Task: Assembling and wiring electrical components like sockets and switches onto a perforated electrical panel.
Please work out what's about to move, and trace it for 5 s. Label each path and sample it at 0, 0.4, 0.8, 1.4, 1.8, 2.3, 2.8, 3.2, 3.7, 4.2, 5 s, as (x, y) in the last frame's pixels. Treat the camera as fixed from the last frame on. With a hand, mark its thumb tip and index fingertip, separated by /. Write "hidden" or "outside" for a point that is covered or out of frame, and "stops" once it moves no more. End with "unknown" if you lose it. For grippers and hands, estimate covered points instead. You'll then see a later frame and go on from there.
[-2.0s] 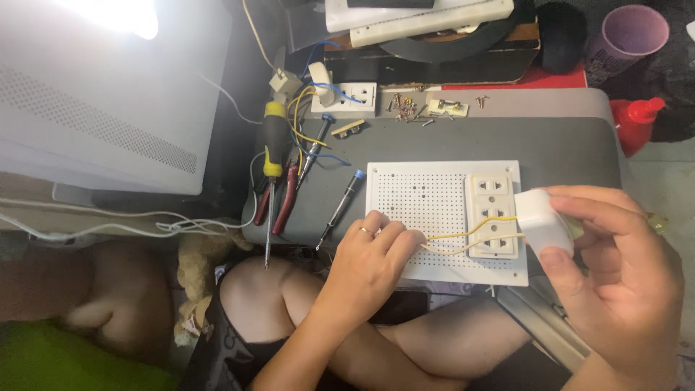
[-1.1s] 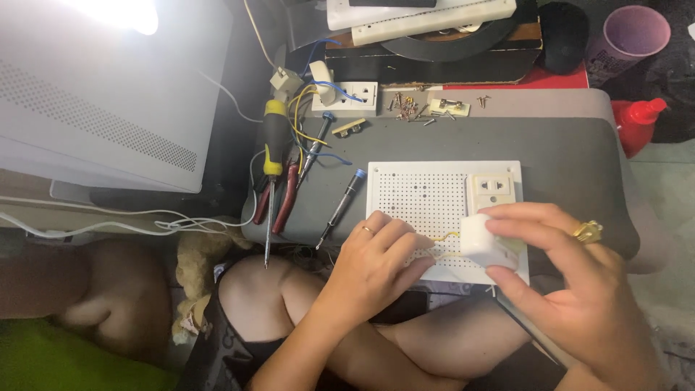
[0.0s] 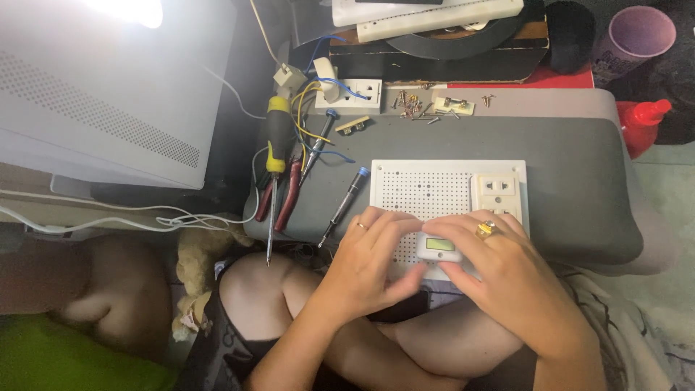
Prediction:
white switch with green rocker and wires: (439, 245) (436, 243) (434, 242) (435, 243) (435, 242) (436, 240) (434, 241) (431, 240) (430, 241) (429, 232) (430, 234)
left hand: (422, 260)/(420, 228) (430, 257)/(427, 226) (428, 255)/(424, 227) (431, 257)/(427, 229) (432, 256)/(426, 227) (429, 251)/(426, 223) (424, 238)/(422, 215) (416, 232)/(422, 216) (412, 228)/(421, 217) (412, 221)/(422, 217) (412, 218)/(421, 215)
right hand: (443, 268)/(425, 232) (437, 268)/(425, 222) (444, 265)/(438, 230) (444, 266)/(442, 234) (444, 266)/(441, 233) (448, 260)/(445, 230) (450, 262)/(444, 234) (450, 250)/(444, 227) (449, 251)/(444, 229) (450, 227)/(442, 221) (456, 232)/(443, 232)

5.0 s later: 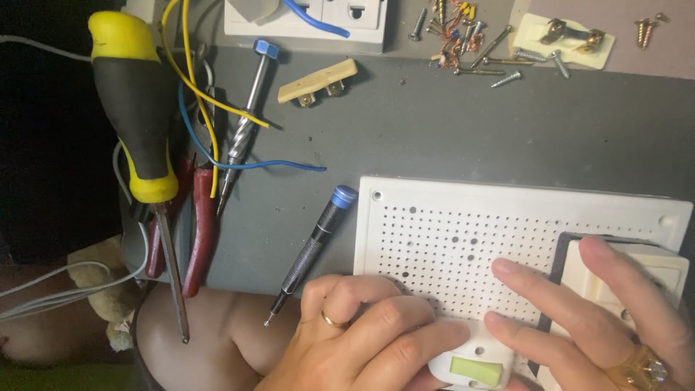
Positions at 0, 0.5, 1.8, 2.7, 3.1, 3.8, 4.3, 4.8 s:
small black screwdriver with blue cap: (314, 250) (314, 250) (314, 250) (314, 250) (314, 250) (310, 234) (418, 80) (448, 30)
left hand: (446, 366)/(461, 327) (437, 372)/(460, 330) (434, 360)/(458, 328) (460, 389)/(464, 348) outside/(469, 345) (316, 257)/(282, 263) (451, 143)/(429, 74) (472, 69)/(473, 16)
right hand: (524, 353)/(490, 319) (518, 355)/(494, 317) (495, 358)/(495, 320) (486, 377)/(492, 339) (485, 378)/(495, 341) (485, 387)/(502, 357) outside/(505, 364) outside/(511, 367)

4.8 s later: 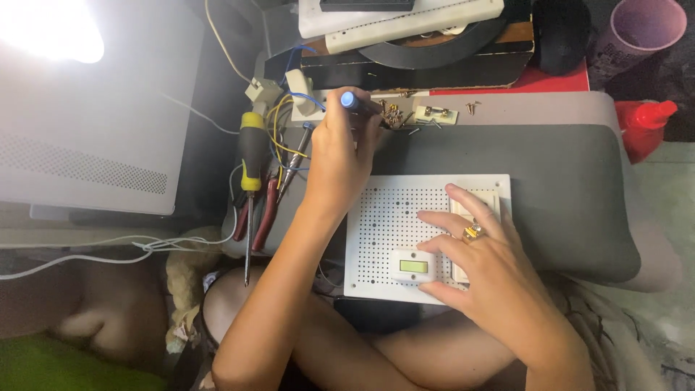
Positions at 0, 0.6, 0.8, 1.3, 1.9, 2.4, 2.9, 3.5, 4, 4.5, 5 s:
small black screwdriver with blue cap: (366, 110) (346, 127) (335, 157) (363, 286) (373, 284) (401, 297) (409, 272) (413, 271) (417, 271) (416, 252) (418, 251)
small metal screw: hidden (390, 144) (390, 172) (418, 289) (419, 286) hidden hidden hidden (407, 301) (412, 299) (412, 298)
left hand: (373, 119)/(365, 103) (356, 132)/(345, 120) (351, 165)/(336, 152) (377, 292)/(364, 270) (386, 289)/(378, 271) (408, 296)/(416, 267) (404, 302)/(448, 281) (409, 295)/(448, 269) (424, 258)/(443, 231) (413, 237)/(415, 238) (416, 237)/(425, 233)
right hand: (422, 287)/(425, 259) (421, 289)/(421, 262) (422, 290)/(420, 260) (423, 291)/(427, 258) (421, 289)/(428, 260) (422, 287)/(426, 262) (421, 283)/(427, 264) (419, 284)/(425, 264) (426, 282)/(437, 258) stops

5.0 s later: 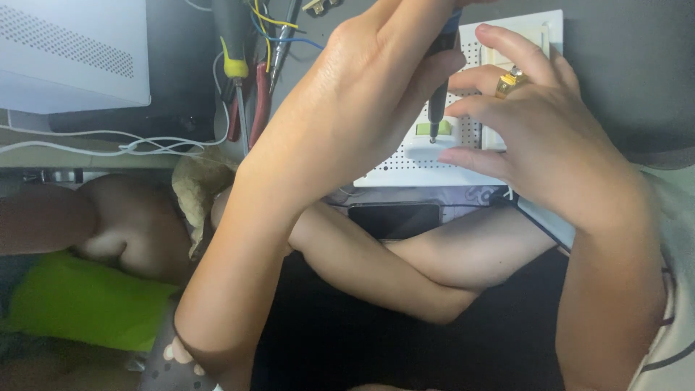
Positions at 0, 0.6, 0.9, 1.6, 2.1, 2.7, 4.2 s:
left hand: (436, 51)/(449, 36) (439, 57)/(486, 4) (448, 68)/(493, 22) (420, 155)/(458, 136) (424, 138)/(447, 134) (420, 140)/(444, 145) (430, 139)/(469, 132)
right hand: (444, 160)/(464, 131) (443, 163)/(462, 132) (444, 163)/(465, 133) (444, 157)/(449, 138) (443, 163)/(456, 139) (445, 160)/(456, 128) (452, 162)/(449, 121)

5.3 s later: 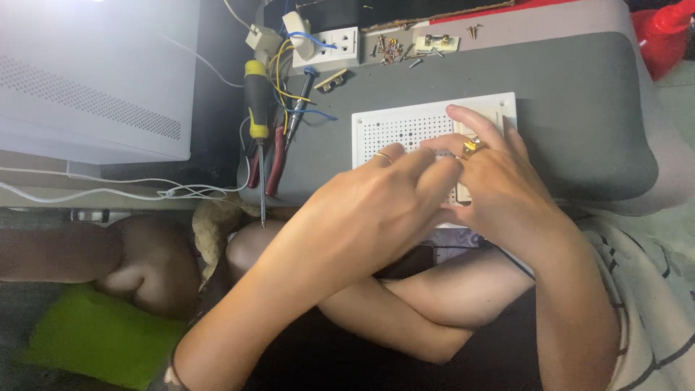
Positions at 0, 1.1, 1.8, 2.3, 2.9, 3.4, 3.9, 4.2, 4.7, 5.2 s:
white switch with green rocker and wires: hidden hidden hidden (416, 194) (412, 194) (431, 126) (454, 96) (440, 92) stops
white perforated panel with socket: (435, 157) (435, 157) (435, 157) (435, 157) (436, 179) (439, 152) (453, 137) (439, 133) (442, 139) (442, 139)
small metal screw: hidden hidden hidden (415, 204) (408, 202) (424, 119) (447, 89) (439, 88) stops
left hand: (401, 189)/(429, 190) (397, 198)/(431, 180) (402, 200)/(425, 189) (358, 220)/(354, 226) (360, 198)/(337, 180) (459, 65)/(462, 70) (407, 35)/(427, 26) (384, 57)/(393, 60) (385, 62)/(393, 52) (407, 78)/(419, 80)
right hand: (426, 203)/(429, 181) (424, 206)/(425, 180) (425, 208)/(421, 167) (428, 207)/(436, 137) (480, 175)/(497, 157) (446, 262)/(421, 228) (424, 257)/(398, 226) (389, 250)/(367, 230) (431, 193)/(422, 192) (463, 114)/(455, 69)

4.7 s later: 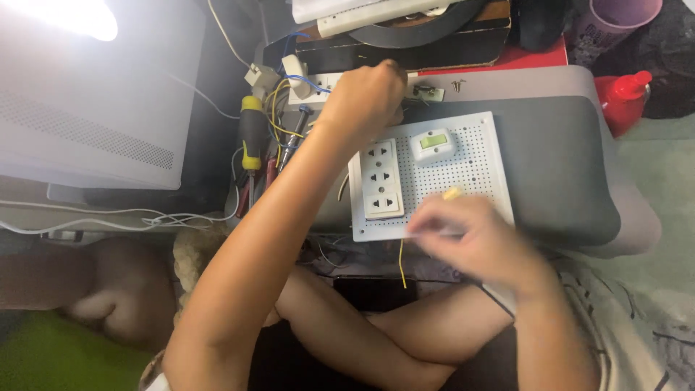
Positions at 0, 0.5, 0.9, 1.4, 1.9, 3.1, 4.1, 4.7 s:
small black screwdriver with blue cap: hidden hidden hidden hidden hidden (448, 109) (440, 92) (448, 96)
small metal screw: hidden (418, 132) (431, 146) hidden hidden (448, 127) stops
left hand: (379, 103)/(387, 94) (401, 125)/(413, 128) (410, 145)/(427, 145) (431, 138)/(442, 136) (438, 145)/(440, 134) (447, 51)/(431, 70) (448, 80)/(437, 58) (450, 71)/(441, 75)
right hand: (421, 233)/(412, 232) (450, 158)/(445, 118) (450, 161)/(446, 129) (449, 156)/(448, 130) (446, 151)/(444, 127) (438, 163)/(440, 131) (434, 162)/(439, 130) (437, 157)/(440, 129)

